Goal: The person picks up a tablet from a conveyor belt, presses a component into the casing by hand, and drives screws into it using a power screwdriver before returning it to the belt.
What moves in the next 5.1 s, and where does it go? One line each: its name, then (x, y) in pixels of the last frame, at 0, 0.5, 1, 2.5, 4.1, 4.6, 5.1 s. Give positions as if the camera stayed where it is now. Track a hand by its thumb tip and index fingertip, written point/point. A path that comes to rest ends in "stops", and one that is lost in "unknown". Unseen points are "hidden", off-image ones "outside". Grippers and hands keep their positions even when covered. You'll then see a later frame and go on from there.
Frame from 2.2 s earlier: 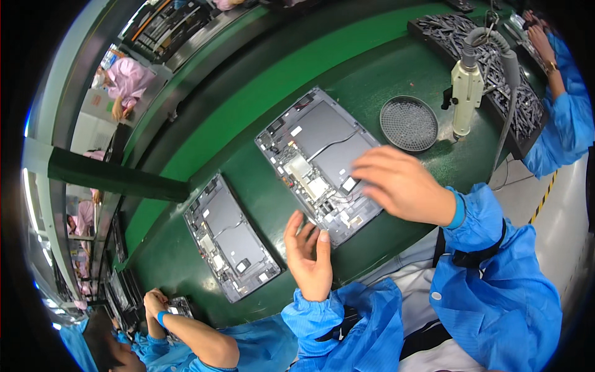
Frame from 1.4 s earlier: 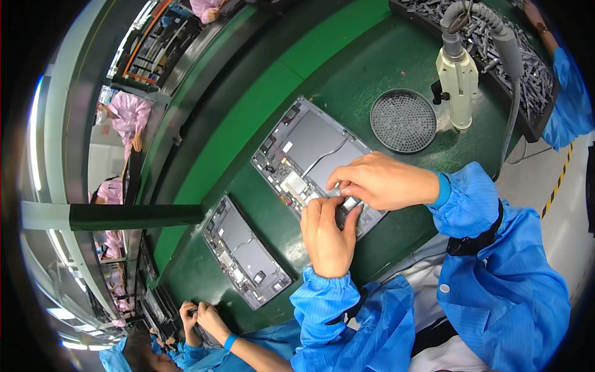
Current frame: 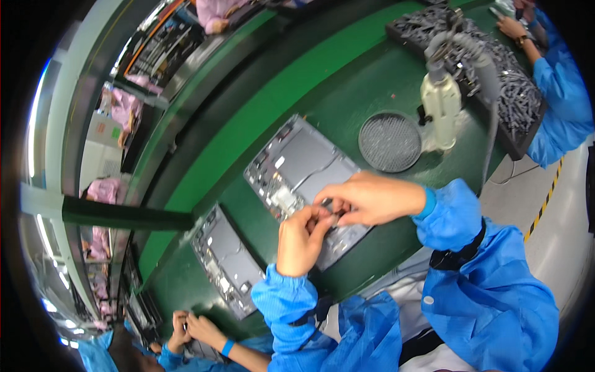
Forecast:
cream power screwdriver: (442, 107) (442, 107) (442, 107) (442, 136) (409, 112) (434, 130) (291, 263)
small black wired speaker module: (331, 210) (331, 227) (321, 244) hidden hidden hidden hidden
left hand: (329, 219)/(325, 217) (335, 235)/(320, 224) (322, 252)/(319, 251) (319, 246)/(312, 242) (321, 280)/(315, 266) (325, 278)/(320, 263) (329, 273)/(322, 258)
right hand: (341, 223)/(321, 204) (337, 215)/(324, 207) (335, 240)/(332, 233) (409, 157)/(408, 145) (365, 128)/(366, 128) (409, 127)/(387, 123) (299, 269)/(293, 247)

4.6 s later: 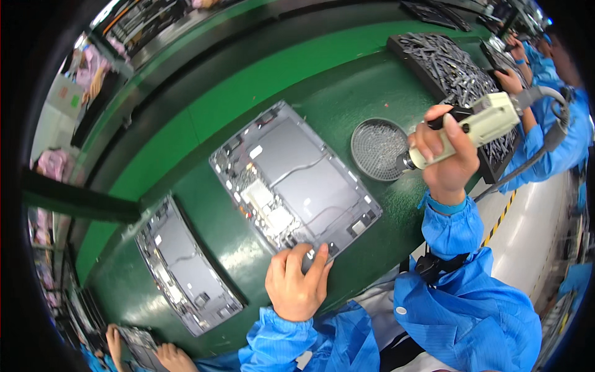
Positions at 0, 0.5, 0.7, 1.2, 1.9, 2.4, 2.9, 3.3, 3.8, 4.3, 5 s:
cream power screwdriver: (470, 128) (387, 219) (381, 220) (387, 231) (452, 117) (446, 119) (399, 220) (335, 245) (344, 256) (451, 141) (437, 141)
left hand: (322, 266)/(325, 248) (329, 260)/(328, 242) (329, 261)/(328, 243) (329, 259)/(327, 242) (321, 265)/(323, 249) (321, 268)/(320, 249) (311, 269)/(307, 250) (313, 266)/(306, 246) (317, 263)/(310, 250) (317, 255)/(324, 241) (273, 233)/(271, 246)
right hand: (446, 123)/(426, 117) (361, 237)/(339, 218) (357, 237)/(339, 220) (332, 258)/(331, 232) (419, 111)/(409, 110) (416, 110)/(408, 109) (380, 222)/(350, 207) (322, 256)/(309, 240) (301, 275)/(298, 253) (423, 133)/(417, 128) (378, 223)/(377, 184)

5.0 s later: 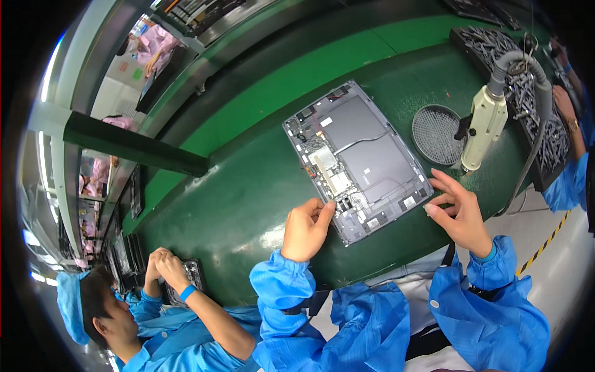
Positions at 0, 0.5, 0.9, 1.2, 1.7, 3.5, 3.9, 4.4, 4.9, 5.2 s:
open gray tablet casing: (356, 164) (328, 160) (270, 98) (240, 80) stops
left hand: (330, 201)/(325, 215) (302, 174)/(310, 195) (267, 158)/(287, 159) (270, 155)/(288, 156) (190, 138)/(171, 155) (74, 126)/(85, 109) (89, 121)/(107, 111) (190, 166)/(192, 170) (209, 177)/(204, 179) (209, 176)/(204, 178)
right hand: (427, 207)/(432, 170) (409, 190)/(400, 182) (338, 93)/(331, 96) (317, 85)/(325, 71) (322, 144)/(318, 131) (325, 150)/(321, 140) (327, 147)/(322, 136) (323, 149)/(319, 140) (325, 152)/(320, 143) (327, 152)/(321, 142)

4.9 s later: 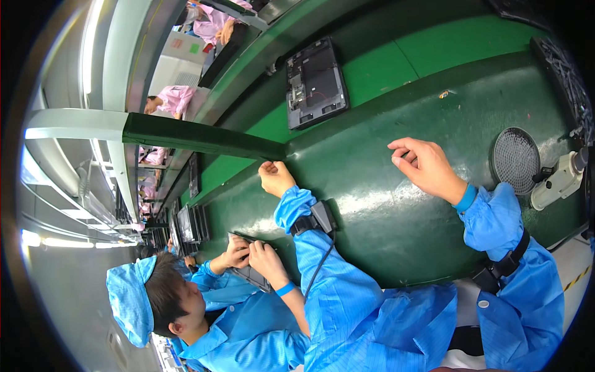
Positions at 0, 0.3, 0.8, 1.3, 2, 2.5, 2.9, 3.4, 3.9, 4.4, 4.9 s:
left hand: (276, 161)/(271, 163) (275, 161)/(270, 162) (267, 158)/(266, 159) (290, 129)/(261, 148) (193, 14)/(126, 38) (219, 6)/outside (214, 14)/outside (384, 121)/(386, 132) (392, 119)/(393, 134) (401, 123)/(401, 139) (409, 117)/(406, 130)
right hand: (397, 159)/(394, 148) (400, 159)/(395, 146) (404, 154)/(399, 142) (404, 156)/(399, 144) (400, 156)/(396, 144) (386, 154)/(381, 143) (385, 144)/(381, 136) (388, 153)/(386, 148) (398, 157)/(400, 156) (405, 161)/(407, 159) (412, 155)/(411, 149)

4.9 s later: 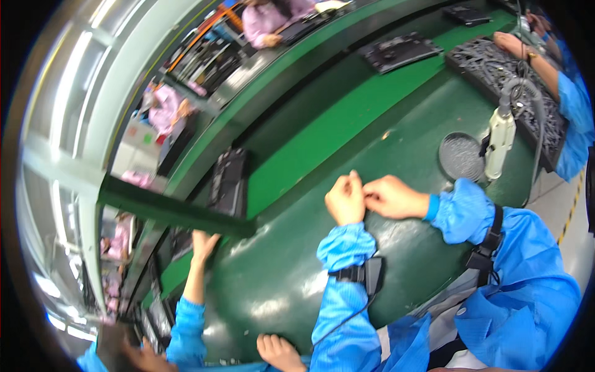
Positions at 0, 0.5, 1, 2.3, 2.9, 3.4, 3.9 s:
open gray tablet casing: hidden hidden hidden (266, 274) (312, 244) (356, 245) (369, 207)
left hand: (353, 171)/(354, 183) (315, 178)/(319, 187) (308, 206)/(310, 213) (317, 303)/(318, 306) (285, 285)/(271, 287) (386, 292)/(375, 289) (351, 248)/(342, 243)
right hand: (365, 202)/(362, 198) (419, 234)/(411, 231) (507, 241)/(495, 231) (320, 230)/(319, 220) (339, 215)/(330, 172) (413, 239)/(415, 225) (409, 208)/(406, 188)

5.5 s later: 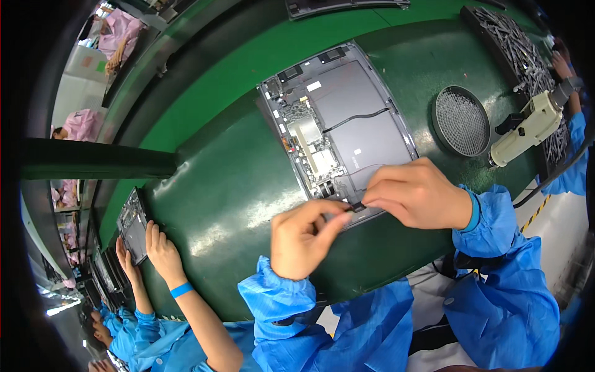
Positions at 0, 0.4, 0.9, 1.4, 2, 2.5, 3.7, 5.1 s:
cream power screwdriver: (528, 129) (528, 129) (528, 129) (521, 121) (506, 92) (510, 94) (463, 176) (516, 104)
left hand: (338, 213)/(331, 210) (308, 192)/(305, 186) (353, 226)/(353, 204) (361, 216)/(361, 206) (359, 220)/(360, 207) (359, 223)/(361, 208) (374, 222)/(369, 209) (363, 228)/(362, 208)
right hand: (376, 209)/(372, 200) (378, 210)/(374, 205) (378, 220)/(373, 210) (518, 121)/(531, 105) (480, 76)/(474, 75) (476, 79)/(466, 78) (421, 201)/(400, 178) (485, 90)/(472, 89)

